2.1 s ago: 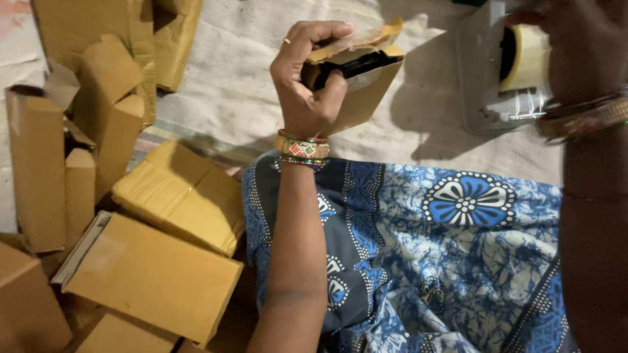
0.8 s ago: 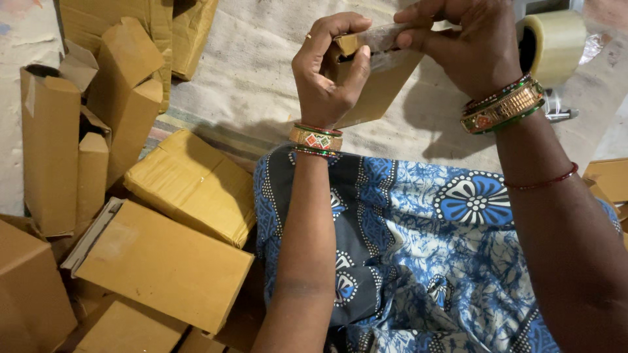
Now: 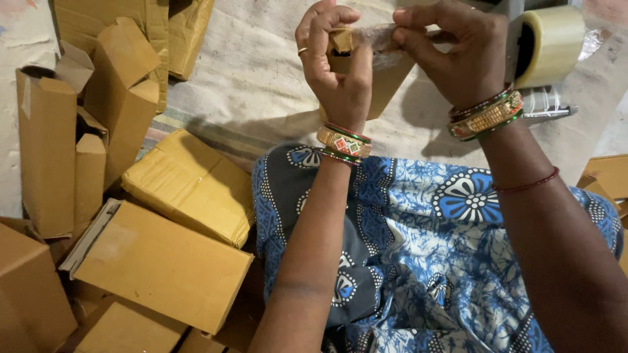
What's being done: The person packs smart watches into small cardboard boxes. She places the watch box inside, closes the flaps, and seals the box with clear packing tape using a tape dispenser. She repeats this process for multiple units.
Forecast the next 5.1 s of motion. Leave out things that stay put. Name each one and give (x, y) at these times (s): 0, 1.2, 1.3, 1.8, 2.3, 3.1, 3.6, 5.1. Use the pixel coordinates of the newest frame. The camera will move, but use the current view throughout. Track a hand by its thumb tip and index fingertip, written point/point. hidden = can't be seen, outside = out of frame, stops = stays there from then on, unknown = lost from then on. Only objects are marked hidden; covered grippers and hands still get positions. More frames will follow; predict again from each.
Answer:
small brown cardboard box: (378, 71) (375, 72) (373, 72) (380, 75) (462, 82) (481, 87) (482, 90) (478, 81)
left hand: (360, 41)/(354, 23) (335, 46)/(352, 41) (334, 49)/(353, 47) (359, 47)/(368, 39) (460, 56)/(465, 44) (473, 68)/(474, 62) (473, 70)/(471, 65) (461, 57)/(476, 40)
right hand: (406, 31)/(405, 17) (414, 46)/(405, 40) (408, 51)/(404, 46) (398, 59)/(409, 53) (481, 71)/(493, 63) (556, 106)/(585, 89) (571, 105)/(560, 109) (505, 103)/(518, 97)

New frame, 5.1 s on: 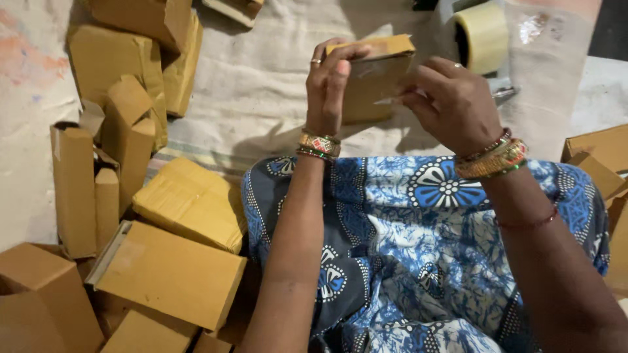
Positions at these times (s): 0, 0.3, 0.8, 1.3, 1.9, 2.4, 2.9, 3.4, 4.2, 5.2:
small brown cardboard box: (373, 80) (355, 77) (360, 80) (366, 82) (368, 80) (370, 82) (353, 75) (350, 99) (348, 96) (354, 106)
piece of clear tape: (390, 100) (356, 63) (363, 65) (369, 69) hidden hidden hidden hidden hidden hidden
left hand: (347, 67)/(363, 51) (349, 87)/(355, 49) (365, 73)/(355, 53) (379, 86)/(359, 62) (365, 57)/(340, 39) (345, 57)/(344, 48) (302, 55)/(285, 49) (304, 86)/(303, 98) (314, 85)/(300, 94) (299, 81)/(302, 86)
right hand: (404, 92)/(413, 85) (377, 67)/(383, 65) (382, 69)/(398, 24) (382, 91)/(394, 61) (376, 72)/(403, 45) (401, 45)/(406, 25) (386, 48)/(393, 29) (403, 95)/(412, 71) (397, 97)/(397, 70) (408, 88)/(406, 76)

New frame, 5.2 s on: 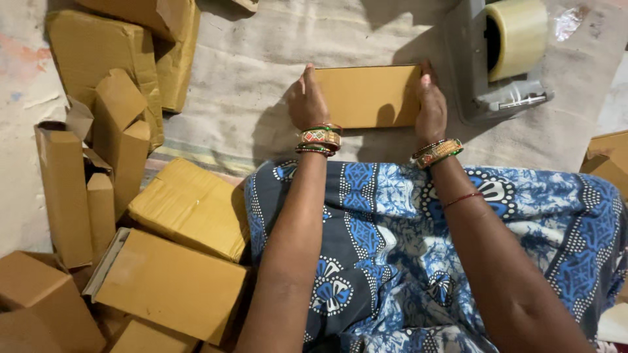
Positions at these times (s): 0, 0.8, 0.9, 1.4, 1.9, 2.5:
left hand: (309, 67)/(311, 71) (281, 65)/(302, 74) (280, 63)/(305, 71) (289, 58)/(304, 80) (267, 58)/(277, 59) (295, 59)/(309, 83)
right hand: (429, 80)/(426, 65) (311, 111)/(319, 70) (303, 110)/(308, 69) (377, 82)/(428, 49) (416, 75)/(427, 63) (350, 97)/(378, 55)

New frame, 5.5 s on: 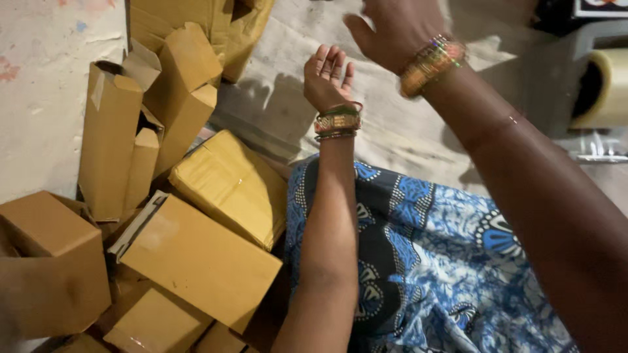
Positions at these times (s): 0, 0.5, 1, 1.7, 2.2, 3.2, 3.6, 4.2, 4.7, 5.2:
black smart watch box lid: hidden hidden hidden (478, 87) (480, 88) (478, 87) (474, 88) (500, 82) (516, 87) (528, 91)
white plastic watch tray: hidden hidden hidden (445, 92) (442, 92) (433, 92) (429, 99) (381, 60) (388, 63) (438, 110)
smart watch body: hidden hidden hidden hidden hidden hidden hidden (410, 95) (424, 92) (446, 158)
black ribbed watch strap: hidden hidden hidden hidden hidden hidden hidden (380, 65) (387, 66) (434, 110)
white paper leaflet: hidden hidden hidden hidden hidden hidden hidden (441, 41) (455, 41) (544, 89)
left hand: (309, 55)/(322, 47) (326, 54)/(336, 44) (351, 51)/(360, 45) (411, 91)/(404, 67) (421, 93)/(416, 74) (421, 93)/(424, 79) (416, 92)/(418, 77) (358, 57)/(355, 56) (361, 47)/(362, 54) (421, 87)/(419, 94)

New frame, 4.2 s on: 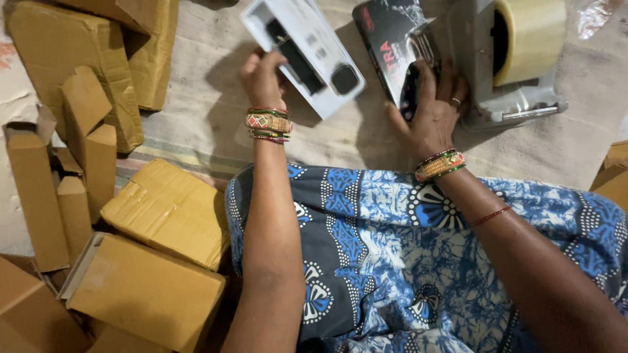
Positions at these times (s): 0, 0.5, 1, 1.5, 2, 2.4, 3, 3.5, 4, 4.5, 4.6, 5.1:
white plastic watch tray: (304, 51) (307, 54) (365, 92) (354, 92) (339, 70) (348, 77) (385, 68) (334, 68) (305, 58) (312, 58) (312, 59) (318, 60)
smart watch body: (344, 79) (353, 75) (385, 139) (374, 138) (374, 105) (380, 113) (387, 115) (392, 116) (399, 124) (392, 104) (395, 97) (403, 83)
black ribbed watch strap: (297, 59) (298, 60) (352, 95) (343, 95) (329, 75) (337, 79) (377, 65) (416, 51) stops
white charging cable: hidden hidden hidden (372, 88) (356, 59) (363, 71) (376, 65) (387, 61) stops
white paper leaflet: (309, 31) (311, 31) (377, 70) (407, 57) (430, 51) stops
left hand: (280, 54)/(278, 54) (274, 45)/(278, 52) (339, 72)/(342, 79) (331, 72)/(328, 81) (306, 52)/(313, 56) (321, 49)/(329, 54) (412, 62)/(335, 31) (333, 26)/(342, 16) (264, 36)/outside (276, 42)/(324, 3) (277, 43)/(325, 4) (288, 44)/(334, 5)
right hand: (391, 107)/(424, 58) (389, 102)/(404, 67) (382, 116)/(388, 73) (419, 83)/(428, 61) (399, 95)/(402, 71) (375, 114)/(382, 71) (400, 97)/(379, 101) (411, 91)/(390, 96) (427, 77)/(372, 100) (406, 100)/(391, 71) (403, 103)/(400, 66) (412, 88)/(422, 53)

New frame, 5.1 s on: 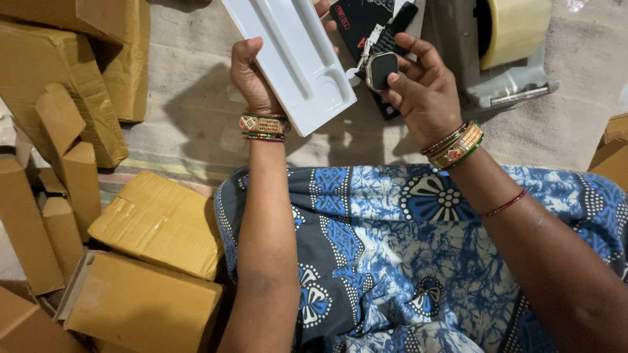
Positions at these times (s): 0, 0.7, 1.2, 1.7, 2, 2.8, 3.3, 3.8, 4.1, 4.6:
white plastic watch tray: (289, 56) (316, 53) (312, 54) (290, 47) (274, 45) (286, 51) (298, 59) (293, 42) (303, 52) (306, 52)
smart watch body: (383, 72) (361, 83) (359, 86) (336, 71) (324, 64) (330, 72) (333, 79) (337, 71) stops
black ribbed watch strap: (396, 27) (396, 27) (396, 27) (396, 27) (396, 27) (361, 47) (266, 62) (178, 80) (259, 60) (263, 60)
black ribbed watch strap: (401, 49) (401, 49) (401, 49) (401, 49) (401, 49) (401, 49) (401, 49) (401, 49) (398, 54) (393, 62)
left hand: (255, 43)/outside (284, 48)/outside (278, 49)/outside (248, 39)/(277, 10) (226, 44)/(248, 15) (237, 41)/(255, 24) (235, 35)/(270, 13) (258, 43)/(250, 12) (231, 37)/(259, 9) (234, 37)/(268, 9)
right hand: (392, 76)/(400, 38) (368, 81)/(379, 66) (363, 89)/(369, 70) (382, 81)/(387, 58) (381, 97)/(407, 51) (370, 100)/(368, 84) (341, 49)/(336, 36) (261, 76)/(245, 62) (358, 52)/(357, 27) (393, 77)/(420, 42)

